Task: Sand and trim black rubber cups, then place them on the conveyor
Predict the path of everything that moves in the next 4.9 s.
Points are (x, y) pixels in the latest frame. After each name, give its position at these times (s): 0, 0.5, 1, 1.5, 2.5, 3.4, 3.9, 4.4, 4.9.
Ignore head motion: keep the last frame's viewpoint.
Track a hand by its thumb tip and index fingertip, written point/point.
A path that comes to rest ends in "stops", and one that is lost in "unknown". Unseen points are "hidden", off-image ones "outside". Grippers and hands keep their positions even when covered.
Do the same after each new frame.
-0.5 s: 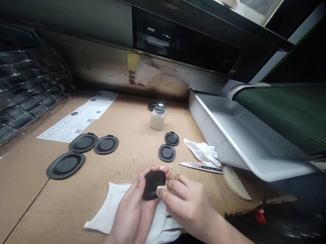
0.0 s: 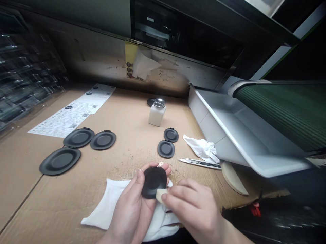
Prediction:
beige half-round sanding pad: (162, 196) (162, 196) (149, 202) (149, 172) (164, 178) (192, 159) (197, 179) stops
crumpled white cloth: (202, 148) (202, 148) (202, 148) (202, 148) (202, 148) (202, 148) (189, 138) (154, 165) (154, 165)
left hand: (141, 169)/(156, 166) (143, 169)/(157, 166) (146, 170)/(158, 164) (139, 168)/(158, 167) (146, 167)/(162, 167) (144, 168)/(161, 164) (143, 167)/(161, 163) (147, 170)/(160, 168) (149, 169)/(161, 164)
right hand: (176, 199)/(164, 191) (171, 198)/(161, 193) (157, 208)/(148, 204) (153, 179)/(146, 174) (170, 185)/(163, 178) (195, 165)/(191, 159) (189, 136)/(189, 140) (157, 166)/(160, 170) (158, 167)/(163, 173)

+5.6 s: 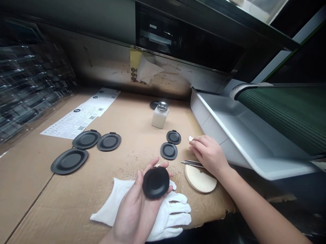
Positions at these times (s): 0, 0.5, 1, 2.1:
silver utility knife: (194, 163) (197, 160) (159, 182) (155, 183)
left hand: (143, 169)/(155, 160) (143, 170)/(153, 169) (143, 171)/(152, 160) (143, 171)/(152, 163)
right hand: (193, 147)/(191, 147) (199, 161)/(197, 159) (167, 190)/(162, 174) (165, 190)/(158, 177)

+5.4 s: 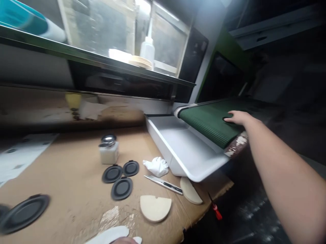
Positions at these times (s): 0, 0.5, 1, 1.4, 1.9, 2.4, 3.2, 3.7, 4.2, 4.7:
black oval rubber cup: (229, 117) (203, 148) outside outside outside stops
beige half-round sanding pad: (155, 207) (155, 207) (155, 207) (150, 202) (111, 218) (126, 203) outside outside outside outside

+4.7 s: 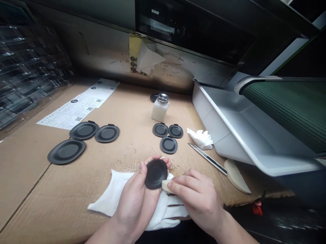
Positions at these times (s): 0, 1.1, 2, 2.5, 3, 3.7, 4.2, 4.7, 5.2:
black oval rubber cup: (156, 174) (157, 176) (152, 180) (152, 181) (157, 174) (157, 177) (158, 178) (159, 175) (157, 177)
beige half-round sanding pad: (168, 186) (182, 162) (156, 168) (152, 164) (146, 183) (176, 183) (202, 171) (171, 170) (199, 164)
left hand: (145, 161)/(158, 158) (142, 161)/(161, 159) (143, 162)/(160, 158) (140, 162)/(162, 160) (136, 161)/(163, 160) (142, 159)/(163, 158) (138, 160)/(162, 157) (150, 161)/(166, 159) (142, 161)/(162, 158)
right hand: (174, 188)/(166, 185) (179, 165)/(178, 155) (162, 175)/(157, 167) (157, 179)/(150, 171) (154, 193)/(146, 181) (168, 190)/(163, 182) (200, 172)/(199, 164) (175, 184)/(167, 174) (203, 168)/(198, 161)

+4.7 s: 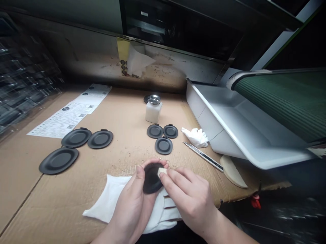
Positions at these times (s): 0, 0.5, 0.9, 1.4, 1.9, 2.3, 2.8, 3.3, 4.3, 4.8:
beige half-round sanding pad: (163, 173) (193, 164) (151, 181) (189, 162) (192, 170) (194, 177) stops
crumpled white cloth: (196, 137) (196, 137) (196, 137) (196, 137) (196, 137) (196, 137) (187, 129) (183, 134) (152, 162) (155, 161)
left hand: (143, 164)/(159, 161) (135, 165)/(155, 161) (139, 167)/(158, 163) (136, 164)/(153, 160) (141, 166)/(157, 157) (141, 169)/(155, 162) (144, 170)/(154, 161) (138, 167)/(154, 165) (146, 167)/(162, 166) (145, 167)/(159, 163)
right hand: (168, 186)/(159, 176) (198, 167)/(192, 160) (161, 192)/(151, 186) (194, 169)/(186, 161) (176, 167)/(172, 160) (155, 159)/(153, 164) (189, 128)/(188, 132) (181, 134)/(184, 135) (154, 164)/(155, 166) (158, 163)/(160, 166)

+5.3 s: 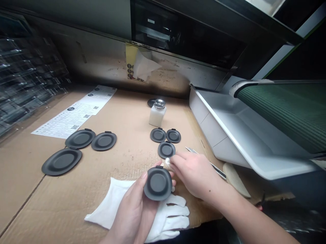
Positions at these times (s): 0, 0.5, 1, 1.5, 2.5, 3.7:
black oval rubber cup: (157, 184) (159, 180) (158, 185) (112, 153) hidden (95, 158)
crumpled white cloth: (168, 163) (193, 133) (206, 148) stops
left hand: (151, 171)/(165, 165) (147, 169)/(162, 168) (141, 171)/(163, 167) (154, 184)/(155, 163) unknown
right hand: (173, 164)/(176, 169) (196, 135)/(197, 138) (165, 165)/(164, 167) (122, 141)/(125, 143) outside unknown

